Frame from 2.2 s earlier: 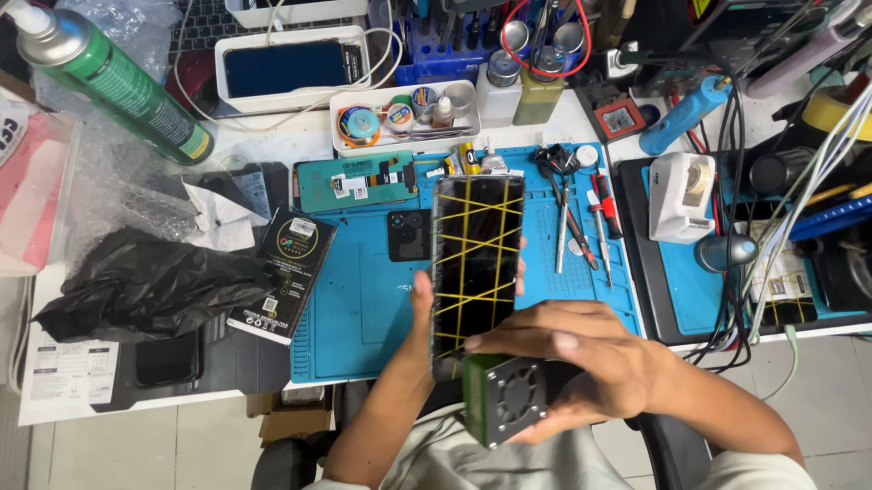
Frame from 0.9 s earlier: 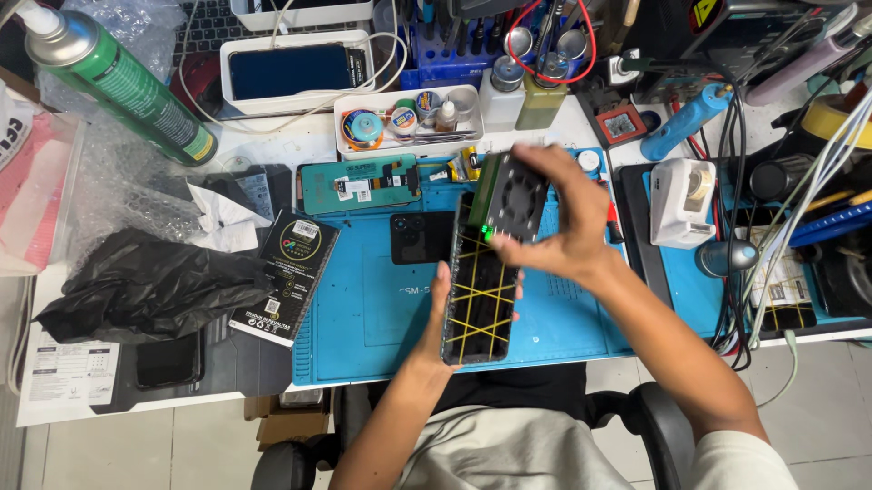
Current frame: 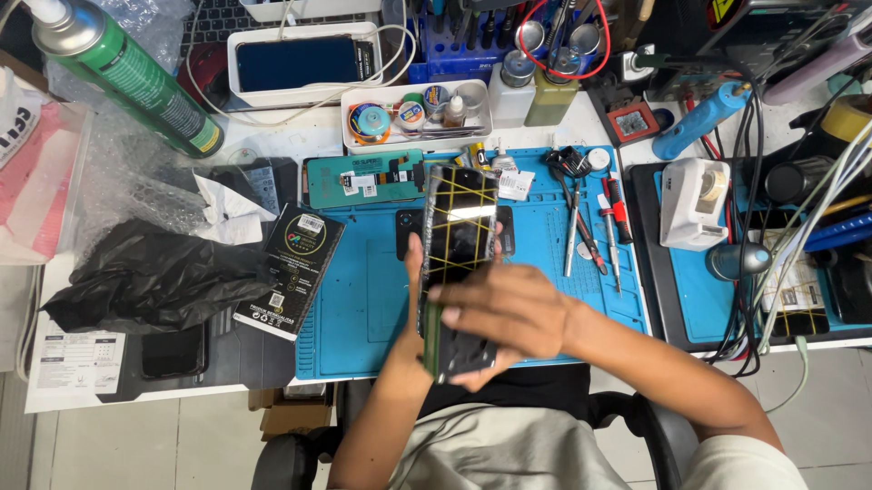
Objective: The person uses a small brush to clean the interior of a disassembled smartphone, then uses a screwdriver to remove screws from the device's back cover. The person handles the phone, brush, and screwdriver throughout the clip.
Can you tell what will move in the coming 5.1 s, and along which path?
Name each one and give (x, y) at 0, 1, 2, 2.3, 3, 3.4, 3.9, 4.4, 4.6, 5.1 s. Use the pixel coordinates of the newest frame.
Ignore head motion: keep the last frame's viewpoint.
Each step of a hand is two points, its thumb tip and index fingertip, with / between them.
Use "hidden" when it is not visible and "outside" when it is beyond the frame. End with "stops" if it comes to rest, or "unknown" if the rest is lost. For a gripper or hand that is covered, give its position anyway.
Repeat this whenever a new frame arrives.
smartphone wrapped in yellow rubber bands: (459, 252) (394, 278) (451, 247) (479, 256) (517, 237) (504, 229) (513, 259) (487, 265) (486, 275) (495, 292)
small green and black fan unit: (461, 340) (414, 248) (444, 350) (532, 180) (579, 149) (575, 258) (641, 188) (528, 397) (576, 306) (542, 404)
left hand: (409, 235)/(483, 233) (340, 272)/(412, 268) (394, 240)/(474, 233) (435, 237)/(508, 242) (469, 208)/(547, 214) (452, 206)/(521, 200) (449, 241)/(547, 236) (413, 255)/(528, 227) (415, 270)/(514, 234) (425, 290)/(533, 255)
right hand: (462, 373)/(453, 305) (402, 310)/(414, 209) (439, 388)/(439, 312) (494, 226)/(553, 130) (544, 191)/(626, 80) (550, 297)/(612, 197) (602, 236)/(726, 139) (551, 366)/(555, 373) (593, 295)/(598, 262) (565, 365)/(582, 384)

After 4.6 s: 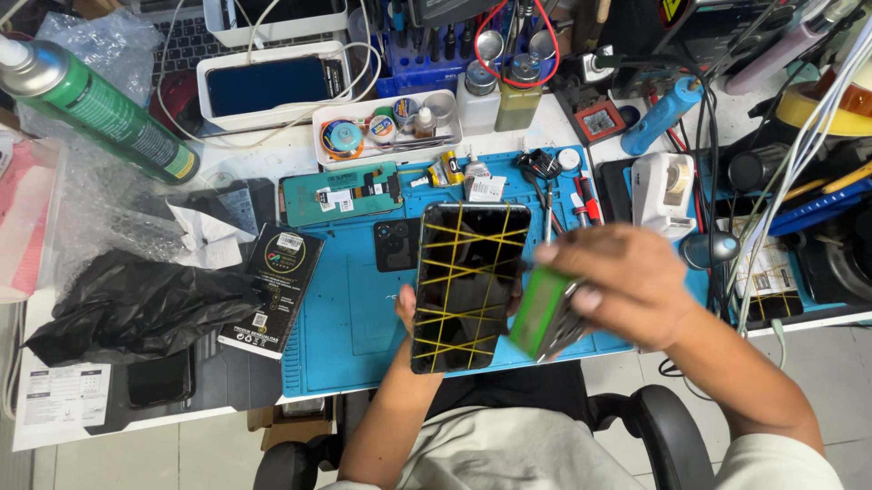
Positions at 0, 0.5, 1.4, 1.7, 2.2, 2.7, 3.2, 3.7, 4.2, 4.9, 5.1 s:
smartphone wrapped in yellow rubber bands: (467, 287) (477, 303) (475, 283) (472, 249) (483, 273) (485, 278) (466, 245) (451, 250) (477, 245) (444, 250) (442, 251)
small green and black fan unit: (549, 314) (521, 414) (519, 223) (470, 325) (500, 208) (502, 213) (467, 334) (479, 374) (475, 327) (473, 320) (465, 341)
left hand: (397, 287)/(492, 244) (407, 307)/(513, 264) (433, 258)/(504, 262) (424, 249)/(501, 241) (437, 250)/(497, 251) (438, 249)/(509, 257) (412, 243)/(499, 231) (400, 237)/(477, 222) (433, 259)/(498, 255) (397, 234)/(476, 221) (392, 242)/(469, 228)
right hand: (565, 303)/(567, 270) (542, 373)/(557, 391) (498, 280)/(546, 198) (479, 378)/(482, 303) (474, 258)/(525, 173) (480, 258)/(531, 165) (476, 356)/(490, 308) (475, 403)/(495, 338) (482, 377)/(482, 308) (467, 358)/(482, 299) (461, 367)/(471, 312)

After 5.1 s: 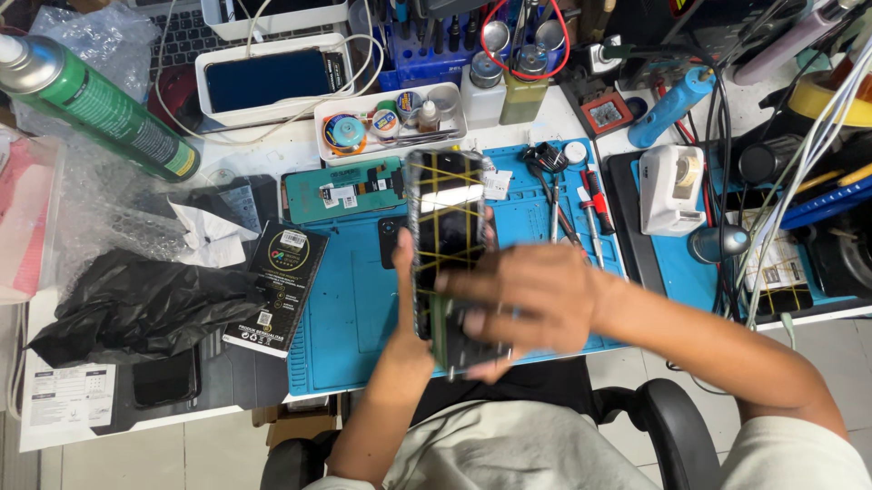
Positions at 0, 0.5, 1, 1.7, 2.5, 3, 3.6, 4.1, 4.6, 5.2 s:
smartphone wrapped in yellow rubber bands: (447, 245) (450, 242) (461, 260) (460, 264) (466, 258) (501, 312) (478, 267) (485, 257) (491, 291) (488, 289)
small green and black fan unit: (471, 335) (467, 370) (487, 261) (535, 236) (547, 256) (518, 248) (502, 336) (484, 344) (526, 227) (524, 211)
left hand: (397, 236)/(474, 222) (401, 228)/(477, 217) (421, 246)/(490, 239) (408, 243)/(487, 237) (411, 237)/(490, 224) (467, 272)/(530, 288) (432, 262)/(502, 248) (436, 263)/(509, 257) (445, 271)/(514, 278) (444, 269)/(515, 275)
right hand: (468, 361)/(478, 305) (473, 395)/(476, 346) (478, 304)/(498, 237) (515, 283)/(565, 204) (527, 299)/(581, 225) (502, 290)/(552, 213) (501, 376)/(534, 313) (476, 380)/(502, 308) (501, 281)/(567, 180) (502, 268)/(584, 167)

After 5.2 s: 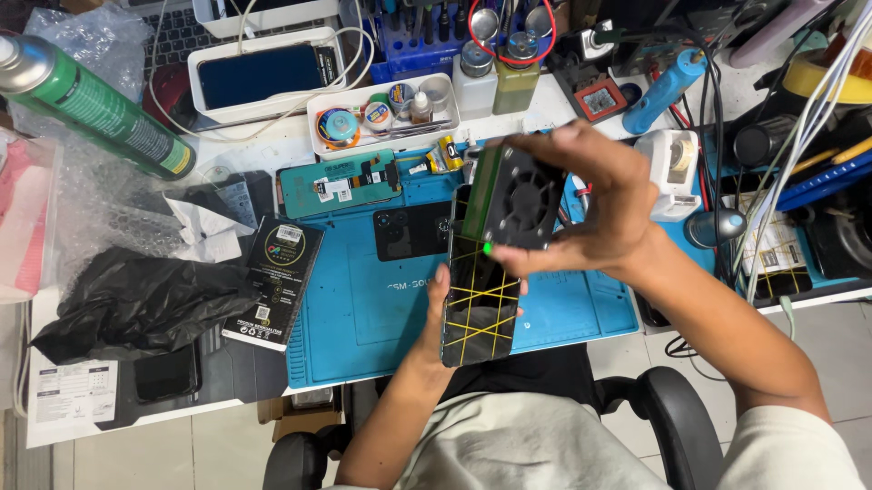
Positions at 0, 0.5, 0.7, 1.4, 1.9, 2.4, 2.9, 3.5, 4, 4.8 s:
smartphone wrapped in yellow rubber bands: (482, 279) (464, 282) (439, 275) (414, 294) (397, 286) (406, 283) (403, 280) (413, 282) (419, 283) (420, 283)
small green and black fan unit: (515, 199) (501, 232) (537, 181) (525, 221) stops
left hand: (437, 261)/(509, 264) (419, 261)/(489, 260) (392, 267)/(468, 244) (367, 290)/(442, 256) (348, 280)/(430, 247) (356, 274)/(437, 245) (356, 274)/(436, 245) (365, 278)/(443, 246) (375, 280)/(448, 249) (389, 280)/(411, 260)
right hand: (491, 256)/(569, 150) (485, 273)/(530, 168) (518, 221)/(550, 121) (358, 163)/(337, 126) (288, 102)/(254, 50) (285, 103)/(258, 51) (291, 101)/(253, 49) (288, 100)/(252, 53) (289, 77)/(260, 53) (467, 229)/(461, 227)

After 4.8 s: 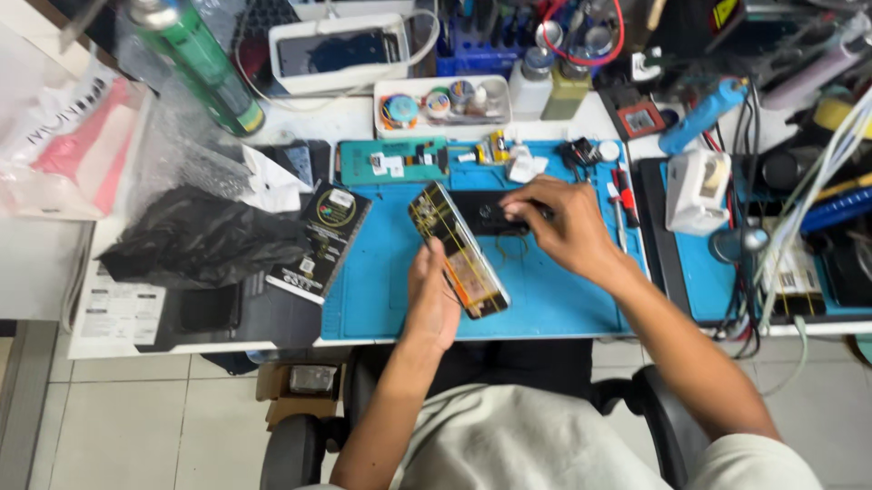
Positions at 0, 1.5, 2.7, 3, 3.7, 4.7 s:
smartphone wrapped in yellow rubber bands: (459, 252) (499, 290) (495, 297) stops
red-capped precision screwdriver: (617, 218) (617, 218) (617, 218) (617, 218) (604, 176) (511, 189)
left hand: (433, 242)/(452, 231) (463, 327)/(459, 250) (452, 332)/(455, 254) (453, 334)/(456, 253) (459, 336)/(458, 253) (483, 239)/(483, 215)
right hand: (516, 204)/(510, 201) (526, 328)/(528, 250) (620, 224)/(614, 211) (657, 209)/(648, 198) (604, 191)/(647, 135) (510, 204)/(517, 159)

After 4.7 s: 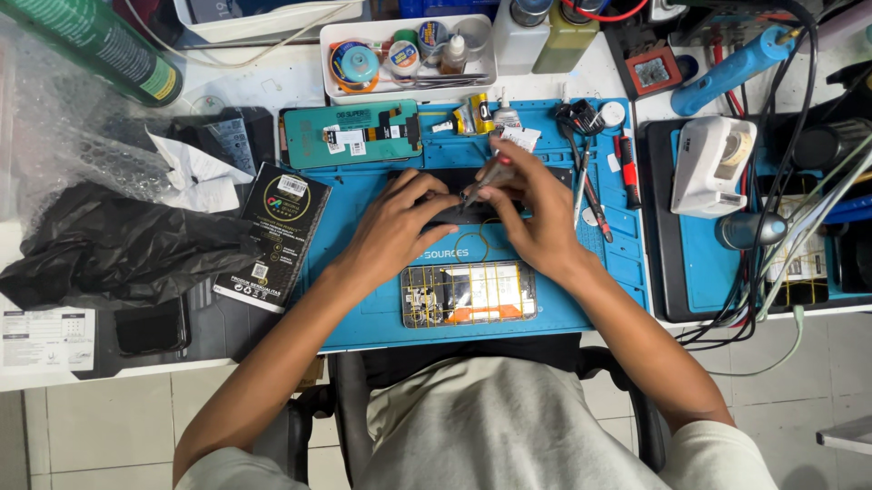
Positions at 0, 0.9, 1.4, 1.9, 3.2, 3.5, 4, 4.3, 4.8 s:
red-capped precision screwdriver: (485, 178) (467, 224) (447, 247) (424, 253) (422, 276) (424, 271) (458, 256) (482, 233) (446, 246)
left hand: (454, 233)/(453, 202) (429, 256)/(427, 246) (430, 267)/(426, 258) (417, 273)/(424, 265) (460, 204)/(456, 198) (451, 197)/(448, 196) (434, 194)/(439, 186) (418, 243)/(416, 237) (415, 260)/(411, 255)
right hand: (485, 194)/(493, 140) (475, 227)/(495, 179) (453, 255)/(459, 217) (433, 268)/(424, 231) (411, 296)/(418, 273) (417, 289)/(420, 267) (453, 261)/(457, 227) (486, 238)/(515, 201) (461, 244)/(478, 210)

